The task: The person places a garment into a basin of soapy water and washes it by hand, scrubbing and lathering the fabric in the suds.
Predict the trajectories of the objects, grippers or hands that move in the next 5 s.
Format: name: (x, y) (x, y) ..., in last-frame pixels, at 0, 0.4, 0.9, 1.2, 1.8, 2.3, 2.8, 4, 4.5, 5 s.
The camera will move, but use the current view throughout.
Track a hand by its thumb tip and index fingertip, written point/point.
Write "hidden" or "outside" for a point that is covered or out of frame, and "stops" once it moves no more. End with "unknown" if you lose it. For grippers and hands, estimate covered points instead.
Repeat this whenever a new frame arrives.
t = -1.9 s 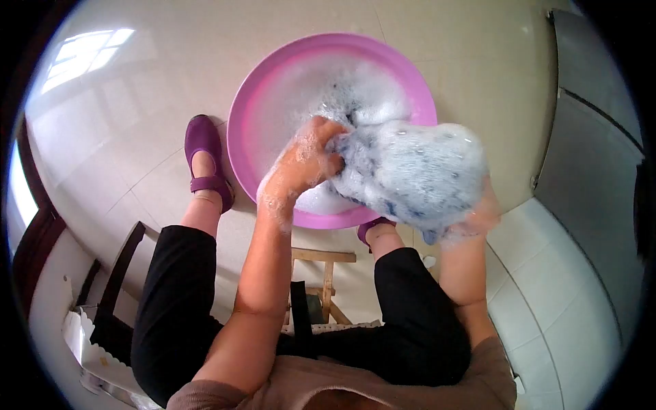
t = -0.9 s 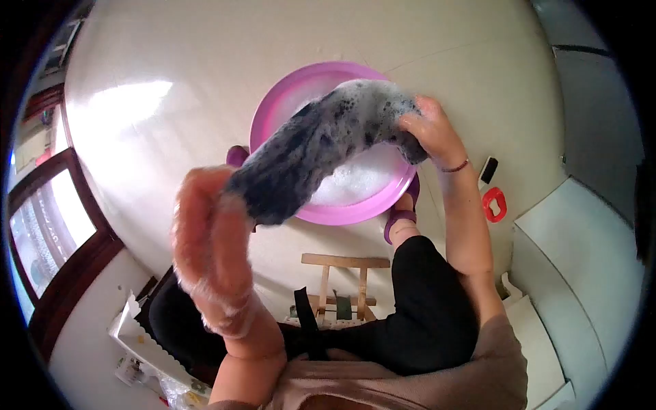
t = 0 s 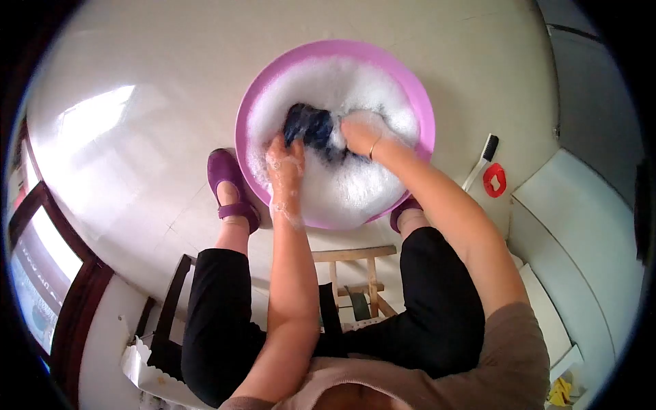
dark blue garment: (316, 129) (318, 139) (331, 142) (325, 133) (319, 150) (318, 134) (316, 133) (314, 136) (322, 146) (309, 133)
left hand: (299, 144)/(290, 139) (272, 133)/(295, 117) (309, 140)/(321, 131) (300, 129)/(307, 123) (289, 141)/(316, 130) (291, 148)/(307, 138) (290, 138)/(292, 133) (272, 127)/(292, 113) (285, 144)/(308, 131) (297, 139)/(307, 128)
right hand: (353, 137)/(350, 128) (324, 192)/(304, 176) (318, 172)/(322, 158) (332, 100)/(342, 82) (312, 214)/(301, 210) (308, 180)/(306, 168) (341, 129)/(339, 124) (338, 134)/(338, 115) (319, 198)/(304, 188) (315, 147)/(314, 142)

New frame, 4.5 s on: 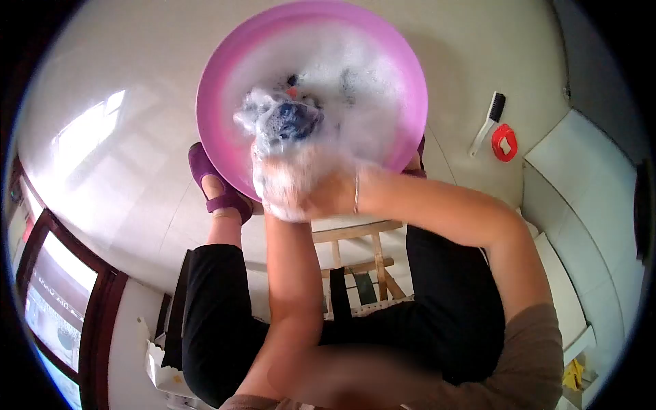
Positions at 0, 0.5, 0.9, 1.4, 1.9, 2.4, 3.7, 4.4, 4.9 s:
dark blue garment: (289, 125) (275, 112) (290, 109) (279, 112) (281, 120) (279, 108) (284, 110) (307, 114) (317, 99)
left hand: (250, 130)/(276, 110) (263, 121)/(275, 106) (244, 125)/(257, 111) (263, 120)/(279, 102) (261, 114)/(280, 97) (241, 117)/(270, 109) (254, 109)/(277, 100) (309, 124)/(302, 118) (301, 133)/(291, 108)
right hand: (286, 188)/(270, 178) (280, 128)/(279, 122) (318, 99)/(322, 97) (274, 165)/(264, 160) (295, 116)/(291, 113) (300, 104)/(293, 98) (300, 107)/(289, 97) (312, 125)/(280, 92) (340, 106)/(308, 92)

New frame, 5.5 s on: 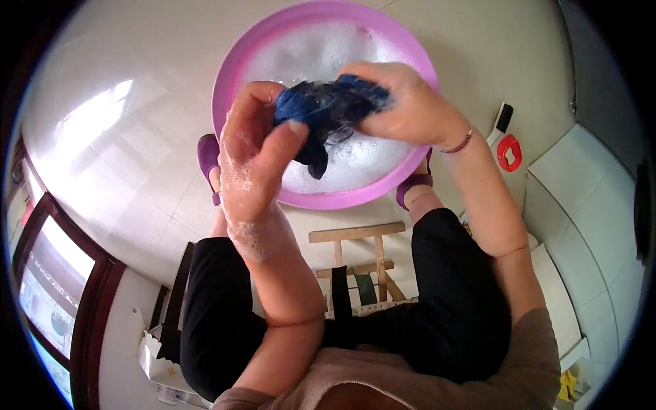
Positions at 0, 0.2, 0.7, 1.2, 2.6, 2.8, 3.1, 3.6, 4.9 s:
dark blue garment: (326, 113) (340, 102) (341, 92) (310, 121) (307, 111) (297, 97) (301, 107) (313, 122) (309, 121)
left hand: (299, 120)/(289, 93) (318, 129)/(314, 104) (258, 127)/(265, 110) (290, 117)/(285, 112) (260, 108)/(275, 95) (263, 107)/(284, 97) (283, 113)/(300, 99) (281, 106)/(299, 94) (273, 108)/(293, 96)
right hand: (352, 130)/(341, 97) (365, 120)/(340, 76) (387, 48)/(371, 37) (328, 89)/(316, 70) (318, 84)/(315, 79) (306, 113)/(293, 95) (295, 155)/(290, 147) (305, 85)/(304, 81) (304, 84)/(304, 76)

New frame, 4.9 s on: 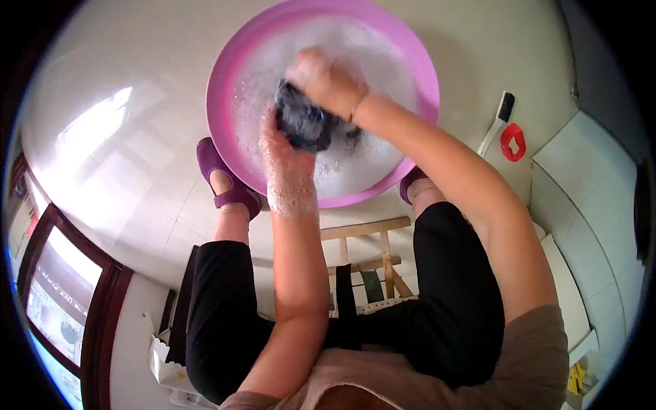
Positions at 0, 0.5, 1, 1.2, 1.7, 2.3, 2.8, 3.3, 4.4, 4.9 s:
dark blue garment: (305, 119) (289, 97) (304, 89) (305, 108) (309, 100) (287, 111) (295, 100) (300, 119) (294, 98) (299, 83)
left hand: (268, 107)/(287, 95) (256, 109)/(277, 107) (278, 108)/(299, 97) (269, 115)/(289, 103) (244, 127)/(272, 111) (277, 111)/(298, 94) (255, 103)/(276, 85) (266, 109)/(290, 93) (255, 109)/(279, 96) (285, 100)/(309, 87)
right hand: (297, 81)/(297, 73) (301, 106)/(291, 98) (290, 137)/(291, 131) (288, 146)/(287, 144) (323, 91)/(317, 85) (293, 128)/(291, 116) (319, 77)/(318, 69) (298, 182)/(282, 173) (308, 109)/(297, 99) (294, 126)/(292, 117)

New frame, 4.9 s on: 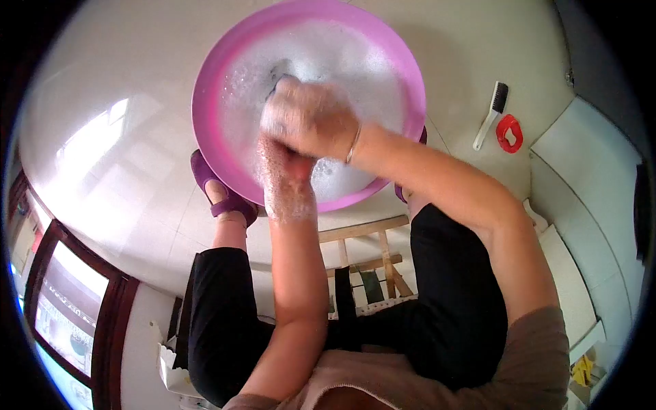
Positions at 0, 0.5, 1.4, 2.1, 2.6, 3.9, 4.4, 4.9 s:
dark blue garment: (279, 92) (281, 105) (292, 135) (302, 94) (331, 84) (280, 125) (308, 104) (294, 133)
left hand: (268, 110)/(291, 95) (241, 115)/(263, 99) (255, 118)/(270, 111) (292, 120)/(275, 98) (304, 120)/(296, 103) (199, 137)/(222, 111) (272, 124)/(248, 117) (234, 133)/(265, 116)
right hand: (275, 136)/(272, 128) (304, 85)/(304, 79) (300, 107)/(299, 92) (307, 105)/(285, 90) (351, 60)/(322, 43) (313, 50)/(319, 46) (308, 85)/(315, 86) (252, 212)/(254, 195)

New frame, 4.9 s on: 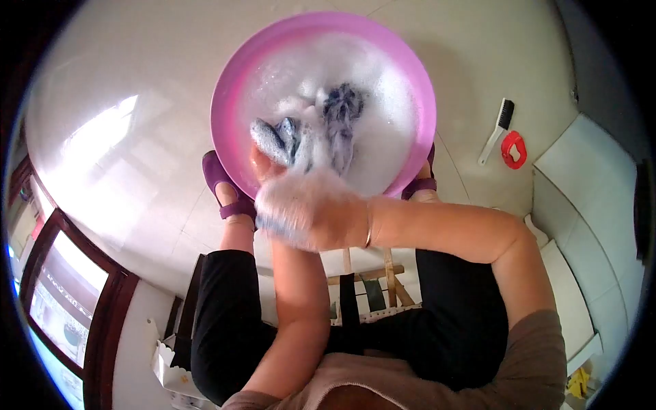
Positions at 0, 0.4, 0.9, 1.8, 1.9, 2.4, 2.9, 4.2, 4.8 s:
dark blue garment: (313, 141) (313, 118) (283, 116) (311, 120) (301, 134) (306, 117) (315, 134) (314, 140) (304, 122)
left hand: (252, 137)/(283, 123) (278, 124)/(302, 111) (262, 129)/(271, 117) (278, 124)/(301, 109) (276, 125)/(299, 111) (260, 126)/(270, 116) (272, 128)/(296, 113) (262, 131)/(286, 119) (273, 131)/(292, 117)
right hand: (270, 215)/(273, 198) (279, 158)/(284, 140) (307, 93)/(313, 85) (288, 161)/(286, 157) (285, 175)/(283, 172) (313, 99)/(311, 101) (292, 215)/(281, 210) (283, 206)/(280, 202) (284, 164)/(282, 160)

